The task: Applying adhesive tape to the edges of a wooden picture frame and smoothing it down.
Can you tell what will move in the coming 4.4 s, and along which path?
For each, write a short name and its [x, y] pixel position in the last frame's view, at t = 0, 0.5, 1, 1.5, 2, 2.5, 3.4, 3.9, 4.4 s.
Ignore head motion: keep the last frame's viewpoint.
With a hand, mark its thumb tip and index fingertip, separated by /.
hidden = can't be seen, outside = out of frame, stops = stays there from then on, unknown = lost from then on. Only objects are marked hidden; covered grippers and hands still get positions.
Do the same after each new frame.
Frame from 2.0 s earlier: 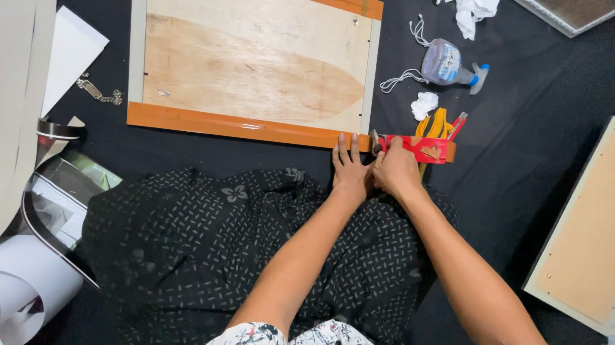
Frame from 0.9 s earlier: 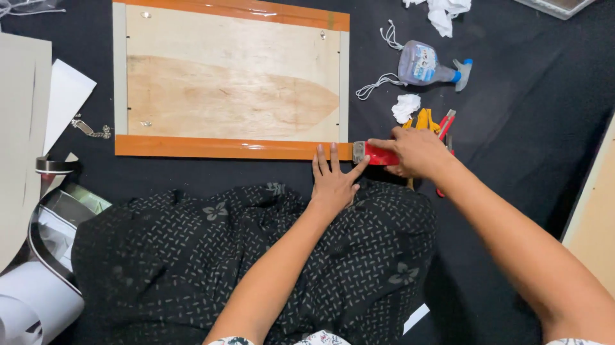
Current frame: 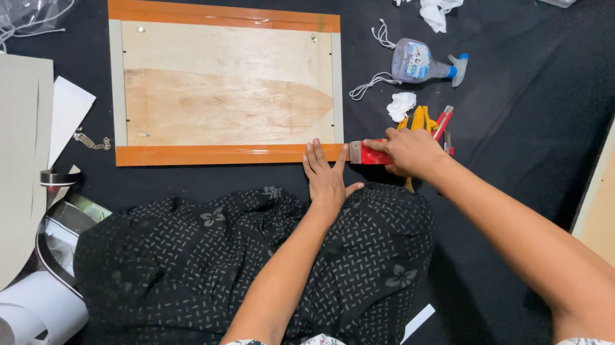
red utility knife with curved handle and black knob: [448, 157] [448, 157] [441, 167] [475, 145] [356, 156] [352, 159] [349, 165] [393, 109] hidden
left hand: [363, 187]/[342, 143] [358, 187]/[354, 143] [359, 189]/[357, 144] [361, 189]/[356, 142] [352, 192]/[356, 144] [346, 175]/[360, 143] [355, 165]/[353, 142] [364, 196]/[360, 146] [359, 191]/[361, 148]
right hand: [390, 168]/[369, 142] [388, 167]/[367, 141] [445, 162]/[458, 162] [466, 153]/[479, 150] [348, 162]/[350, 148] [349, 160]/[352, 150] [342, 166]/[345, 158] [384, 121]/[392, 113] [403, 172]/[380, 139]

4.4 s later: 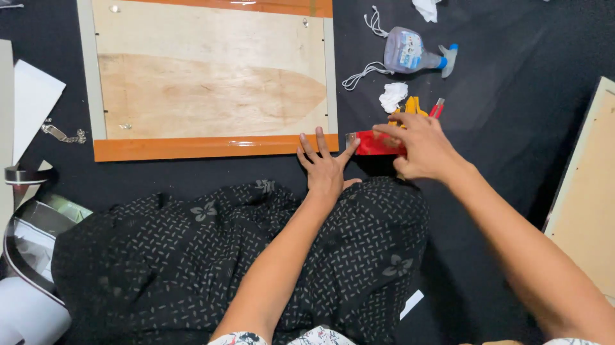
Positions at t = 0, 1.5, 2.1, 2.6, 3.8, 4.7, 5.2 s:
red tape dispenser with brown tape roll: [384, 143] [398, 140] stops
left hand: [355, 182]/[359, 137] [340, 176]/[330, 121] [156, 158]/[117, 152] [113, 159]/[109, 166] [217, 177]/[172, 135] [216, 179]/[168, 135] [216, 176]/[167, 130]
right hand: [402, 160]/[379, 128] [383, 83]/[383, 72] [283, 162]/[294, 136] [293, 146]/[329, 120] [233, 192]/[218, 140] [310, 131]/[342, 121] [335, 129]/[340, 127]

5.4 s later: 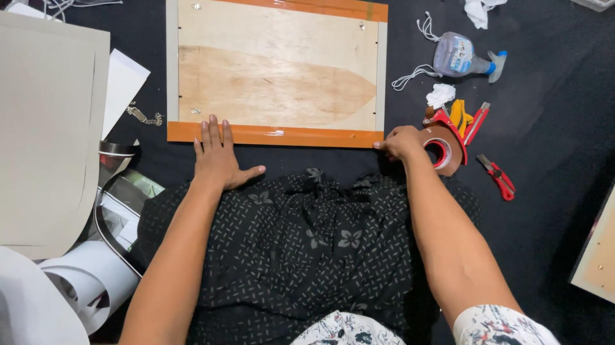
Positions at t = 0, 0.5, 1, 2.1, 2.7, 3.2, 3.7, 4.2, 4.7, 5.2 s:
red tape dispenser with brown tape roll: [442, 147] [442, 147] [442, 147] [442, 147] [438, 155] [466, 134] [471, 89] [458, 113] [433, 79] [417, 85]
left hand: [265, 167]/[225, 122] [263, 169]/[225, 123] [228, 141]/[178, 131] [237, 154]/[186, 130] [326, 206]/[301, 181] [387, 225]/[367, 205] [381, 230]/[369, 217] [396, 215]/[360, 222] [385, 161]/[374, 163] [457, 37]/[426, 42]
right hand: [380, 144]/[388, 145] [374, 160]/[382, 136] [367, 165]/[385, 135] [362, 167]/[378, 133] [448, 161]/[469, 145] [480, 136]/[510, 112] [489, 102]/[508, 90] [484, 131]/[507, 106] [443, 105]/[464, 79] [405, 109]/[433, 80]

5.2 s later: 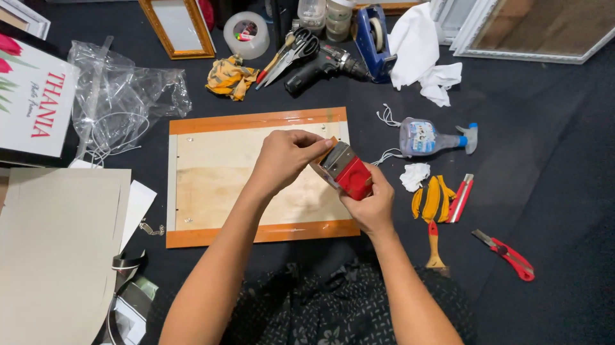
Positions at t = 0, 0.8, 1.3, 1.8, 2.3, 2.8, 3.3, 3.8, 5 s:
red tape dispenser with brown tape roll: [345, 171] [353, 164] [344, 155] [346, 149] stops
left hand: [332, 145]/[322, 146] [333, 88]/[328, 90] [339, 97]/[334, 97] [342, 96]/[337, 93] [343, 97]/[339, 94] [342, 100]/[339, 97] stops
right hand: [338, 193]/[354, 166] [341, 184]/[368, 147] [332, 168]/[359, 141] [335, 155]/[360, 140] [333, 156]/[356, 140] [336, 149]/[356, 143] [338, 144]/[356, 143] stops

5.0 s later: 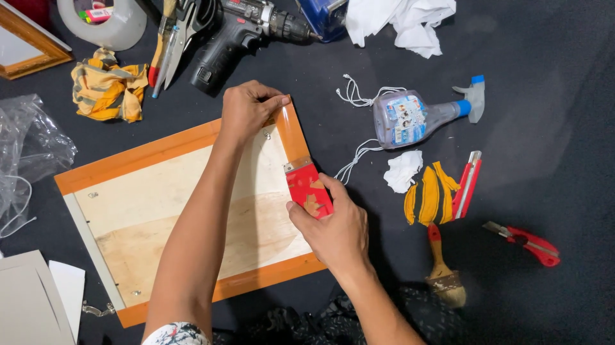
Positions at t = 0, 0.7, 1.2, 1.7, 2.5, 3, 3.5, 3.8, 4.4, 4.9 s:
red tape dispenser with brown tape roll: [308, 192] [308, 192] [308, 192] [309, 190] [308, 191] [305, 191] [316, 214] [335, 263] [334, 258] [335, 253]
left hand: [289, 100]/[282, 98] [289, 101]/[282, 97] [292, 96]/[269, 103] [293, 88]/[270, 103] [291, 136]/[300, 102] [293, 139]/[303, 102] [292, 130]/[300, 100] [294, 132]/[301, 101] [298, 139]/[300, 99] [297, 138]/[299, 99]
right hand: [290, 208]/[319, 180] [290, 208]/[318, 179] [289, 208]/[318, 179] [290, 206]/[319, 178] [289, 206]/[318, 179] [293, 213]/[307, 175] [311, 244]/[321, 201] [329, 298]/[339, 250] [329, 288]/[338, 245] [332, 285]/[341, 243]

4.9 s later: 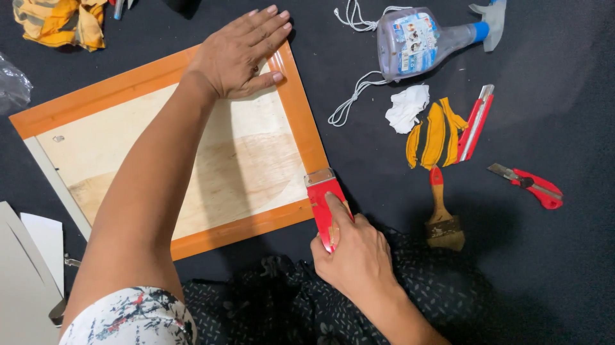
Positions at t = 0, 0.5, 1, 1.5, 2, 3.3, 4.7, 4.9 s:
red tape dispenser with brown tape roll: [329, 208] [329, 209] [328, 208] [327, 209] [329, 206] [325, 226] [332, 257] [334, 255]
left hand: [286, 74]/[289, 24] [287, 76]/[289, 25] [286, 76]/[289, 26] [286, 82]/[289, 28] [310, 180]/[334, 161] [297, 221]/[325, 152] [297, 216]/[324, 145] [295, 214]/[324, 145]
right hand: [324, 240]/[335, 197] [325, 239]/[336, 198] [325, 239]/[335, 196] [322, 237]/[334, 197] [322, 236]/[328, 194] [304, 229]/[322, 189] [316, 270]/[334, 227] [319, 269]/[336, 227]

